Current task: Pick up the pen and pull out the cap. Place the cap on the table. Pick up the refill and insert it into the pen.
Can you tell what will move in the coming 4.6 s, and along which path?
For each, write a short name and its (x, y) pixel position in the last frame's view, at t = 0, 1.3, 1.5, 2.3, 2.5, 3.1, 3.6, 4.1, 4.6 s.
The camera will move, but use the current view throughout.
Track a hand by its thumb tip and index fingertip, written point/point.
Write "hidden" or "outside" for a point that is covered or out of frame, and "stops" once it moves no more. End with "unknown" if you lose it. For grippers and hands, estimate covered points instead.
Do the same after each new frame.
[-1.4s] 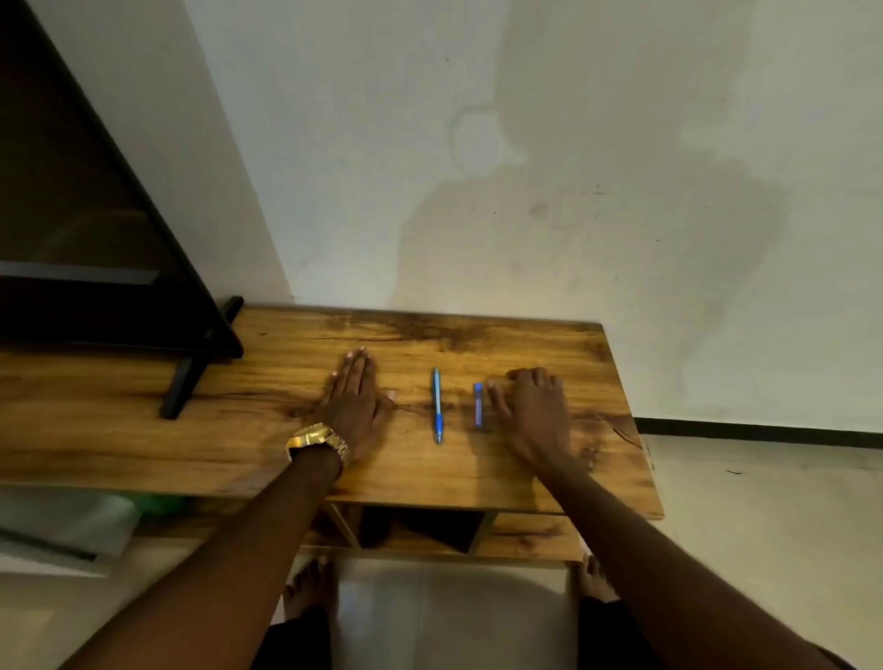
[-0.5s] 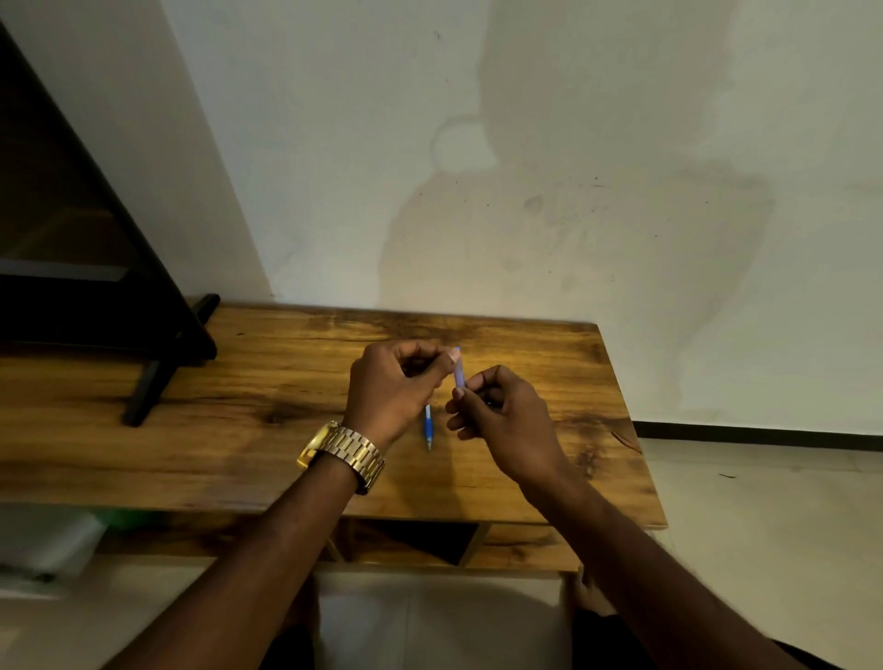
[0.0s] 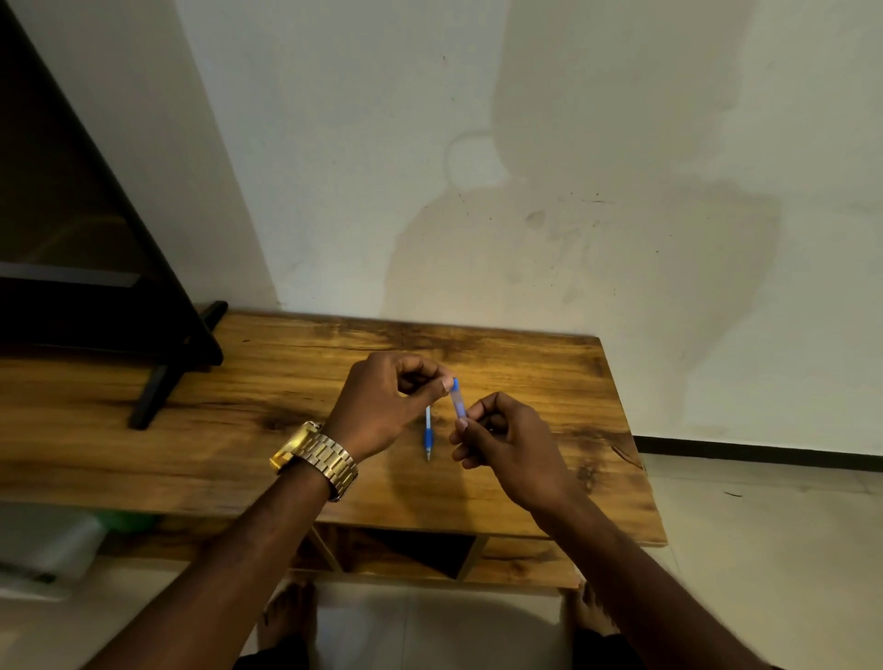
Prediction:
translucent lead refill tube: (459, 403) (452, 388) (446, 403) (485, 350) (491, 403) (482, 428) (484, 432) stops
left hand: (446, 380)/(450, 377) (335, 370)/(410, 357) (344, 381)/(430, 359) (322, 386)/(411, 363) (307, 382)/(399, 363) (306, 381)/(399, 366) (332, 380)/(423, 380) (371, 372)/(432, 380) (420, 391)/(424, 394)
right hand: (467, 422)/(468, 423) (465, 391)/(464, 392) (448, 395)/(448, 398) (501, 366)/(506, 360) (492, 403)/(502, 390) (482, 423)/(498, 419) (421, 431)/(410, 415) (436, 410)/(432, 404) (425, 398)/(433, 377)

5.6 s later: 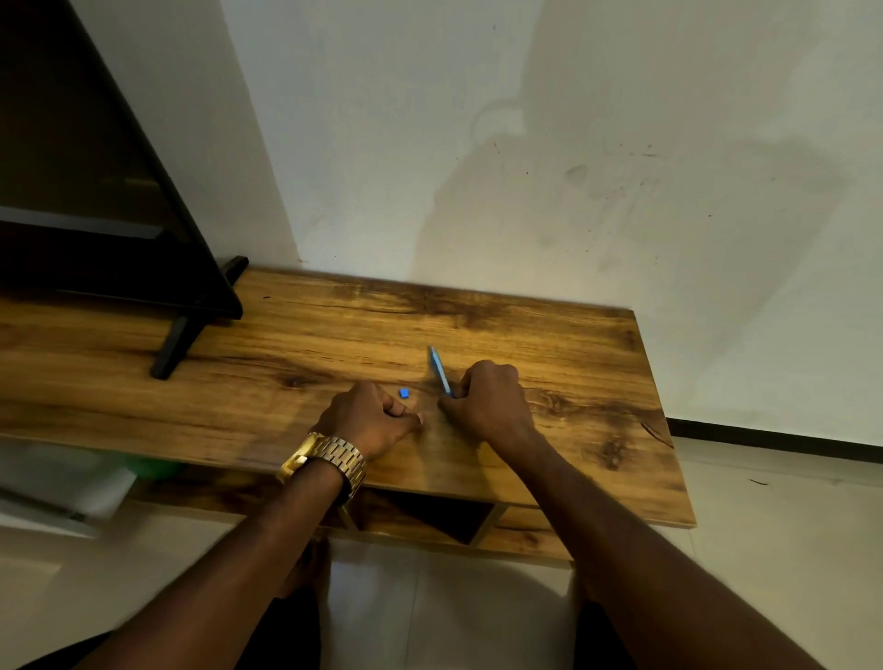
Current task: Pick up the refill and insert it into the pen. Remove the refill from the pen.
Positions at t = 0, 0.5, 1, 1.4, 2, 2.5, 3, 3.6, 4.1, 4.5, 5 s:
blue mechanical pencil: (446, 381) (505, 340) (512, 338) (512, 338) (480, 358) (471, 365) (565, 344) (560, 342) (518, 363) (518, 374) (528, 366)
clear pencil end cap: (433, 349) (497, 296) (503, 290) (501, 287) (447, 302) (443, 322) (445, 353) (447, 382) stops
tiny white eraser plug: hidden hidden hidden hidden hidden hidden (523, 288) (511, 290) (486, 313) (465, 333) (441, 310)
left hand: (426, 413)/(411, 424) (448, 407)/(436, 416) (448, 408)/(433, 423) (441, 420)/(417, 424) (435, 301)/(448, 294) (436, 309)/(437, 312) (440, 376)/(429, 373) (464, 299)/(465, 297) (463, 319)/(462, 309) (460, 329)/(462, 327) (432, 308)/(430, 309)
right hand: (444, 398)/(462, 398) (500, 348)/(498, 364) (506, 353)/(505, 357) (506, 352)/(504, 354) (490, 386)/(487, 378) (481, 373)/(468, 373) (544, 340)/(532, 339) (537, 349)/(521, 348) (507, 371)/(494, 367) (505, 378)/(494, 374) (517, 371)/(508, 369)

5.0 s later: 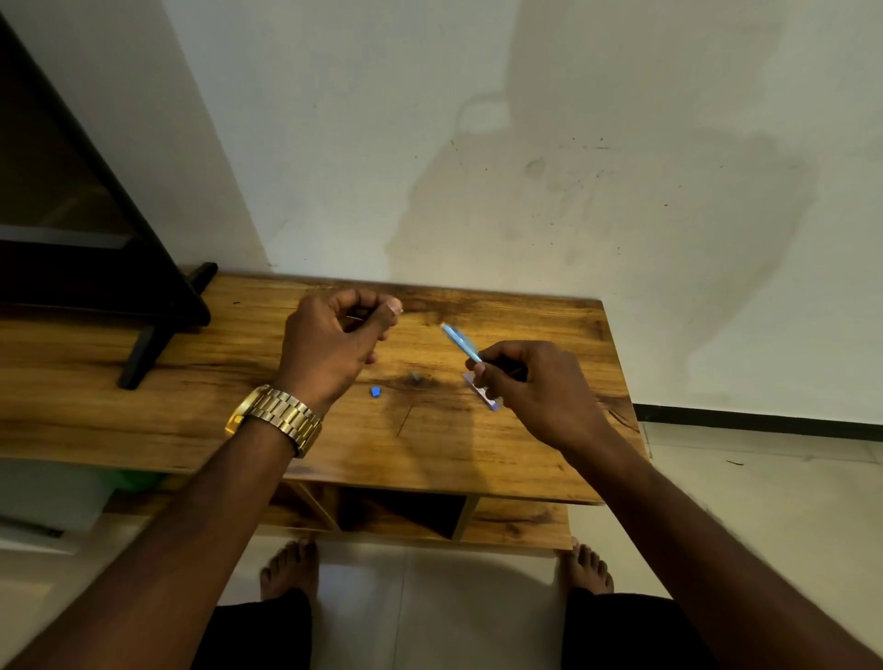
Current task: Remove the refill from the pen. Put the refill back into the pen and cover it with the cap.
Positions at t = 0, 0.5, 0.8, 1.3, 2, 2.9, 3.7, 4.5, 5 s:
blue mechanical pencil: (475, 358) (504, 335) (514, 328) (501, 336) (489, 342) (466, 380) (491, 375) (447, 372) (447, 372)
thin pencil lead: (404, 421) (404, 421) (404, 421) (405, 436) (405, 458) hidden (441, 365) (419, 335) (423, 339)
tiny white eraser plug: (402, 308) (400, 358) (400, 384) stops
left hand: (392, 306)/(391, 307) (403, 382)/(391, 383) (404, 360)/(390, 362) (425, 467)/(403, 413) (385, 504)/(390, 464) (388, 332)/(389, 325) (427, 352)/(428, 352) (401, 326)/(405, 323) (407, 328)/(409, 326)
right hand: (480, 365)/(472, 363) (510, 338)/(501, 334) (519, 331)/(508, 326) (506, 341)/(495, 334) (495, 347)/(484, 343) (469, 375)/(459, 373) (450, 369)/(451, 379) (449, 368)/(427, 374) (451, 371)/(430, 380)

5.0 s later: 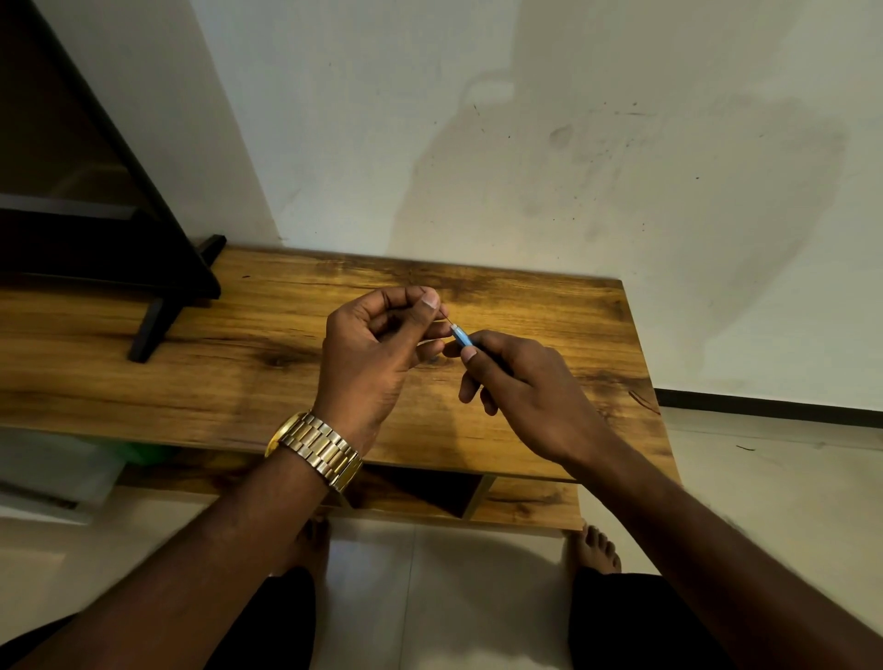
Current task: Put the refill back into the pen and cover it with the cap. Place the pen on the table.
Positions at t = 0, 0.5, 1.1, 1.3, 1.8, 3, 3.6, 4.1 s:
blue mechanical pencil: (469, 348) (469, 349) (475, 371) (464, 372) (426, 337) (389, 324) (432, 339) (424, 351)
tiny white eraser plug: (416, 363) (416, 363) (416, 363) (416, 363) (416, 363) (399, 310) (443, 327) hidden
left hand: (428, 301)/(430, 299) (436, 308)/(437, 305) (458, 334)/(456, 310) (461, 342)/(457, 306) (420, 317)/(417, 302) (395, 326)/(395, 313) (438, 346)/(440, 329) (433, 357)/(438, 338)
right hand: (473, 347)/(451, 356) (471, 346)/(452, 362) (474, 356)/(444, 363) (465, 355)/(438, 350) (457, 334)/(443, 317) (418, 318)/(415, 299) (455, 331)/(462, 309) (447, 347)/(449, 326)

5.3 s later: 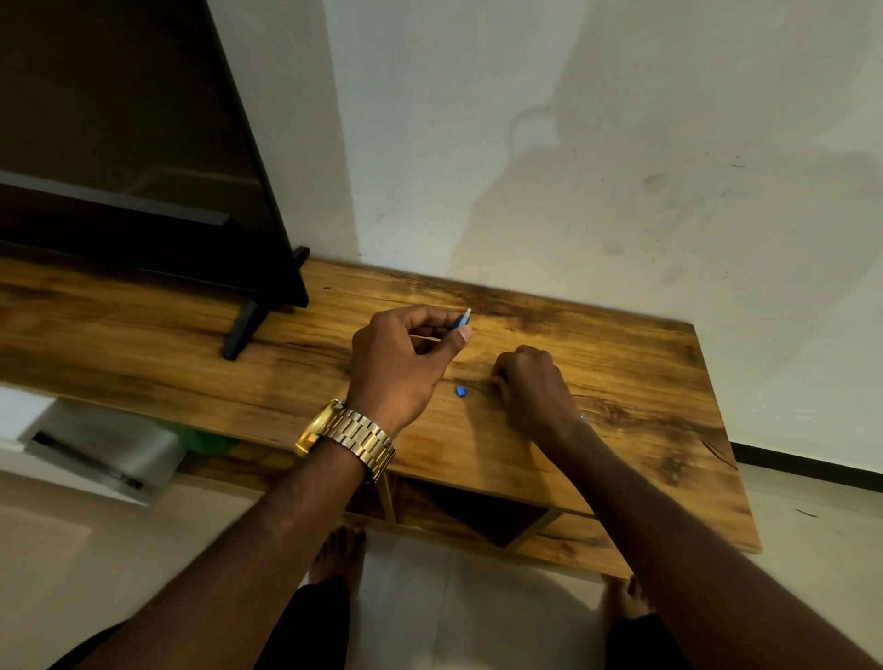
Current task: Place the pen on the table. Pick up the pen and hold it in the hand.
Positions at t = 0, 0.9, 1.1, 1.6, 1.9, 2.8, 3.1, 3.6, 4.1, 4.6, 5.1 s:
blue mechanical pencil: (459, 325) (548, 364) (556, 371) (530, 419) (523, 439) (518, 438) (518, 438) (518, 438) (518, 438) (518, 438) (511, 436)
translucent lead refill tube: (576, 407) (576, 407) (576, 407) (576, 407) (576, 407) (563, 399) (566, 397) (549, 367) (545, 371) (541, 392) (558, 399)
small blue tube cap: (461, 391) hidden hidden hidden hidden (463, 390) (475, 385) (537, 345) (529, 356) (530, 379) (549, 388)
clear pencil end cap: hidden (555, 354) (562, 358) (548, 365) (521, 389) (517, 392) stops
left hand: (466, 329)/(463, 316) (546, 368)/(542, 350) (550, 374)/(547, 356) (544, 386)/(533, 374) (528, 407)/(509, 401) (467, 385)/(460, 376) (475, 385)/(469, 380) (533, 346)/(527, 341) (524, 361)/(520, 355) (524, 385)/(520, 376) (536, 434)/(497, 420)
right hand: (501, 373)/(498, 371) (561, 356)/(557, 342) (567, 361)/(561, 350) (567, 359)/(561, 344) (573, 387)/(580, 381) (568, 400)/(577, 404) (572, 400)/(579, 406) (556, 387)/(562, 379) (557, 387)/(560, 381) (556, 404)/(561, 399) (566, 402)/(574, 405)

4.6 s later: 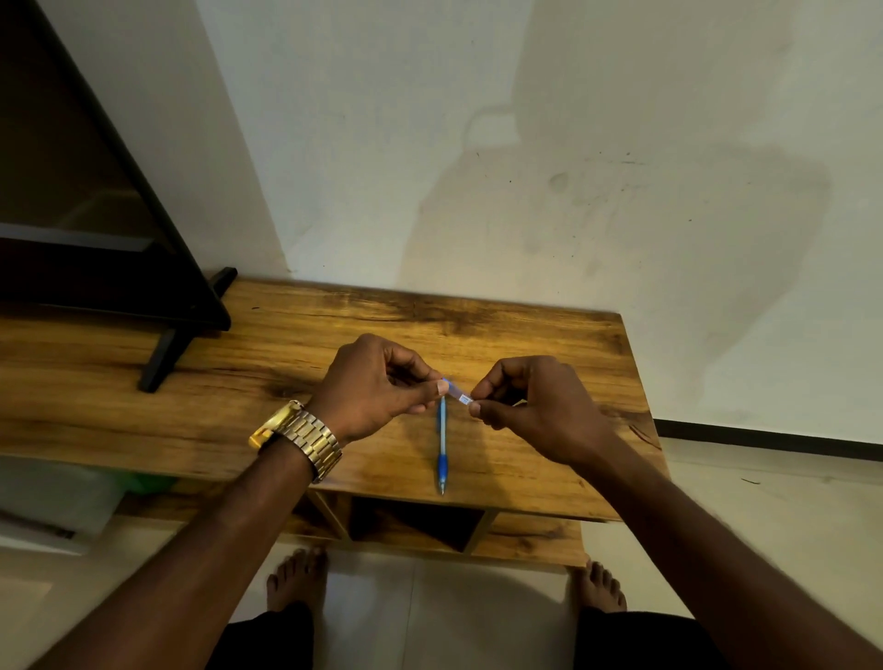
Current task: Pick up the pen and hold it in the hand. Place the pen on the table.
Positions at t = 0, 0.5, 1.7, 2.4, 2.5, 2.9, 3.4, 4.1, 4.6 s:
blue mechanical pencil: (441, 443) (441, 441) (416, 357) (394, 370) (392, 369) (391, 372) (395, 375) (404, 379) (402, 378)
translucent lead refill tube: (461, 395) (490, 399) (506, 413) stops
small blue tube cap: (446, 384) (478, 389) (492, 392) stops
clear pencil end cap: (442, 396) (442, 395) hidden (348, 320) (352, 314) (351, 314) (360, 314) (372, 317) (367, 316)
left hand: (441, 390)/(438, 381) (467, 436)/(430, 426) (391, 301)/(405, 357) (348, 305)/(362, 366) (359, 300)/(366, 365) (350, 303)/(363, 366) (362, 301)/(370, 365) stops
right hand: (475, 405)/(479, 400) (496, 402)/(504, 403) (523, 386)/(532, 398) (508, 389)/(516, 399) stops

